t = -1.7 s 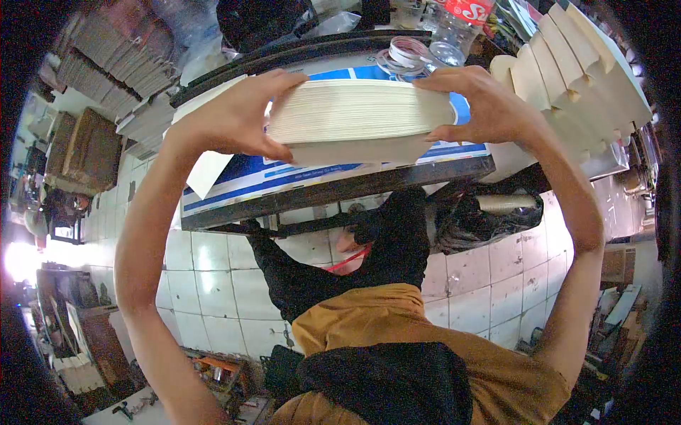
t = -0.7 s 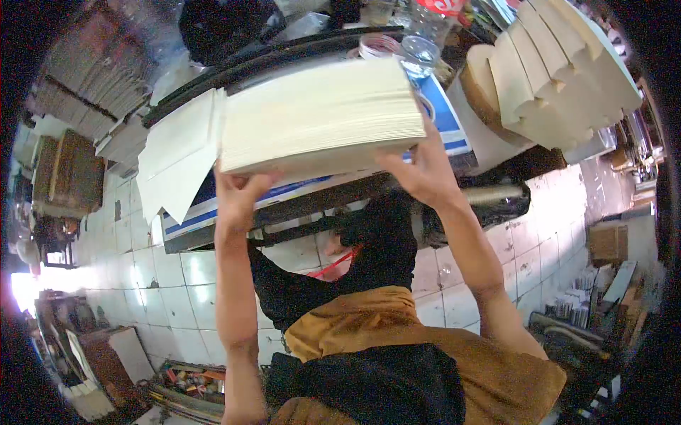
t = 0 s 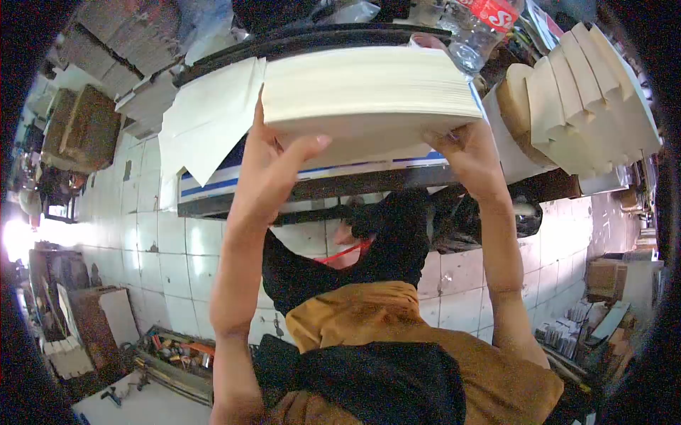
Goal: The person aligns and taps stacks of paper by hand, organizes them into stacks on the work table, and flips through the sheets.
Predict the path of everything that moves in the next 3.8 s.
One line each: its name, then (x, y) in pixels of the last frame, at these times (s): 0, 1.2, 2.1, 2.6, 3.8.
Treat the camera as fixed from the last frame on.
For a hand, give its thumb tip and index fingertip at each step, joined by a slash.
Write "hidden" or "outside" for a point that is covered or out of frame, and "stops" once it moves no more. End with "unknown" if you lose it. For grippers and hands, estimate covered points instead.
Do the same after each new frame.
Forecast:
thick stack of cream paper: (370, 101) (358, 113) (364, 118) (375, 116) (366, 125)
left hand: (325, 140)/(291, 93) (306, 174)/(261, 117) (364, 103)/(311, 36) (357, 143)/(334, 70) (316, 155)/(317, 92)
right hand: (422, 136)/(424, 109) (410, 155)/(418, 115) (394, 143)/(411, 91) (416, 151)/(428, 69) (410, 149)/(405, 95)

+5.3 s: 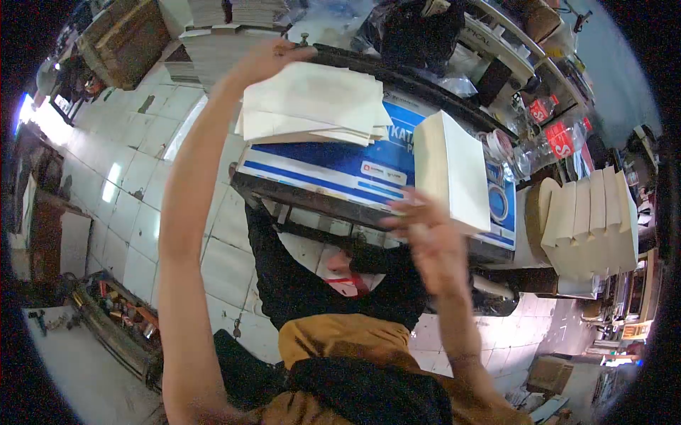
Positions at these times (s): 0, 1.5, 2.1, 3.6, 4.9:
stack of cream paper sheets: (312, 104) (299, 195) (332, 101) (322, 100) (354, 111)
left hand: (309, 57)/(293, 45) (268, 217)/(265, 221) (294, 109)/(284, 85) (289, 103)/(269, 81) (265, 146)/(253, 120)
right hand: (411, 224)/(405, 192) (332, 198)/(347, 180) (382, 106)/(397, 78) (380, 114)/(387, 80) (226, 158)/(284, 68)

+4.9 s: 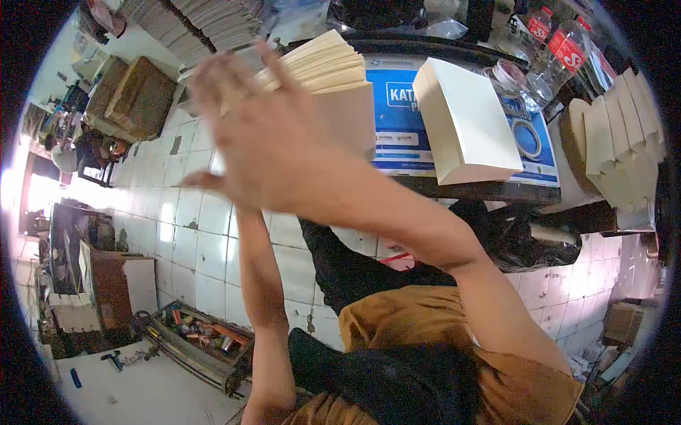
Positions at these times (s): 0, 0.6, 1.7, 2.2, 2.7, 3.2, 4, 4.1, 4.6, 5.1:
stack of cream paper sheets: (330, 90) (311, 103) (285, 99) (307, 104) (324, 108) (330, 106) (332, 106) stops
left hand: (259, 151)/(247, 132) (262, 126)/(246, 101) (192, 164)/(204, 145) (306, 148)/(273, 62) (309, 140)/(283, 65) (303, 142)/(290, 62) (298, 140)/(294, 63) (297, 140)/(292, 64) (300, 141)/(295, 64) (304, 139)/(295, 64)
right hand: (199, 174)/(222, 89) (407, 27)/(344, 37) (313, 96)/(297, 48) (333, 139)/(305, 49) (357, 72)/(355, 60) (362, 71)/(363, 62) (364, 116)/(352, 60) (373, 89)/(369, 67) (363, 59)/(367, 55) (355, 82)/(338, 18)

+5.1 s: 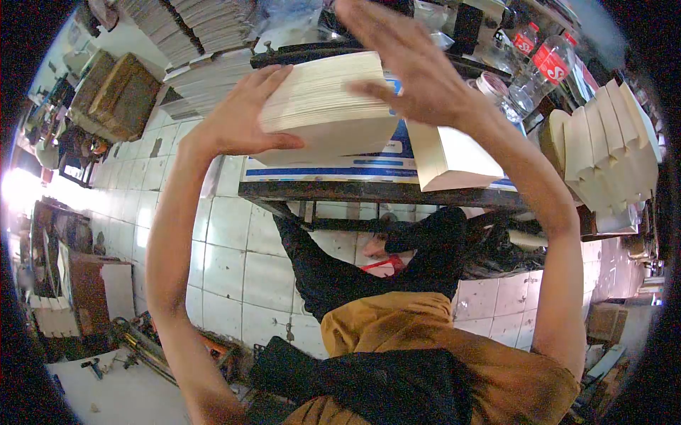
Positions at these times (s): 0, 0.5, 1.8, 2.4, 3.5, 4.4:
stack of cream paper sheets: (328, 108) (323, 110) (309, 110) (302, 117) (285, 121) (298, 123)
left hand: (294, 141)/(290, 67) (289, 137)/(285, 65) (267, 136)/(237, 94) (258, 153)/(232, 111) (202, 131)/(202, 115) (277, 148)/(234, 110)
right hand: (351, 87)/(340, 24) (358, 157)/(355, 63) (362, 109)/(363, 61) (362, 124)/(365, 74) (371, 116)/(372, 85) (367, 156)/(373, 51)

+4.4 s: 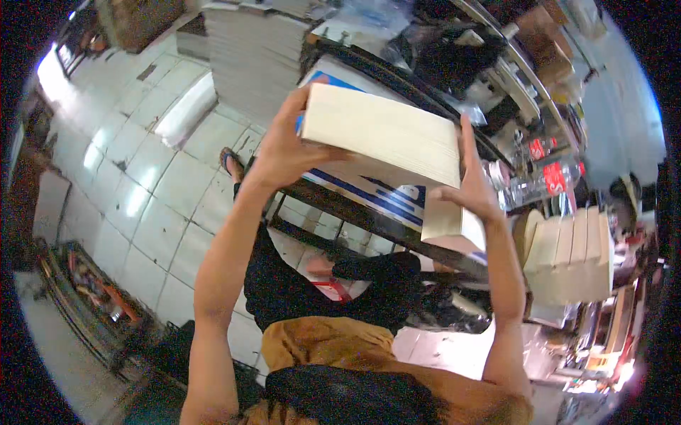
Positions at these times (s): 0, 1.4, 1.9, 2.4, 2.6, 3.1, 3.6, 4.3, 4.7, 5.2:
stack of cream paper sheets: (380, 138) (392, 135) (381, 125) (401, 140) (408, 140) (428, 148) (411, 155) (391, 141) (370, 161) (363, 166)
left hand: (351, 151)/(322, 84) (337, 131)/(307, 70) (288, 121)/(269, 79) (331, 153)/(313, 98) (349, 156)/(326, 102) (392, 157)/(417, 77) (393, 156)/(393, 117) (369, 117)/(328, 119) (446, 70)/(447, 32) (398, 127)/(406, 79)
right hand: (426, 201)/(465, 115) (398, 168)/(403, 112) (435, 178)/(470, 131) (435, 173)/(471, 140) (434, 171)/(467, 135) (435, 175)/(467, 140) (455, 167)/(495, 104) (423, 162)/(423, 157) (392, 162)/(395, 165) (388, 165)/(397, 166)

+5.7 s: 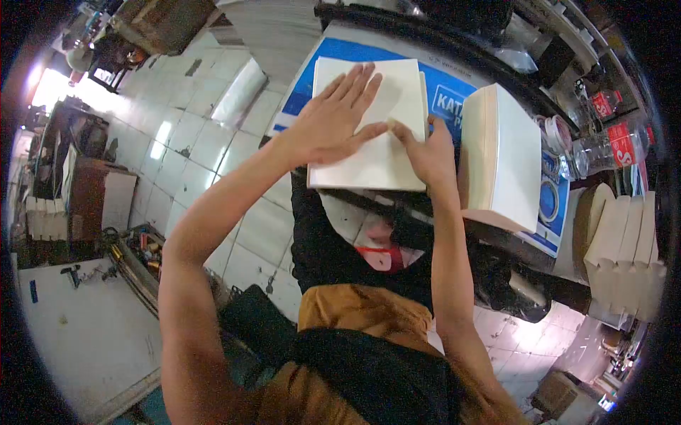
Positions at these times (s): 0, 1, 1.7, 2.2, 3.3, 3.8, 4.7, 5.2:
thick stack of cream paper: (500, 159) (500, 159) (500, 159) (500, 159) (500, 159) (472, 192) (477, 193) (393, 175)
stack of cream paper sheets: (369, 125) (351, 67) (352, 81) (343, 88) (532, 163) (518, 152) (506, 164) (461, 180)
left hand: (381, 125)/(371, 73) (305, 89)/(292, 59) (277, 134)/(288, 86) (276, 106)/(281, 95) (550, 179)/(499, 136) (552, 181)/(504, 120) (521, 263)/(507, 241) (432, 227)/(411, 217)
right hand: (393, 127)/(421, 122) (392, 108)/(423, 69) (389, 114)/(399, 104) (362, 106)/(389, 98) (550, 150)/(538, 153) (519, 116)/(524, 117) (521, 125)/(517, 115) (490, 146)/(496, 158)

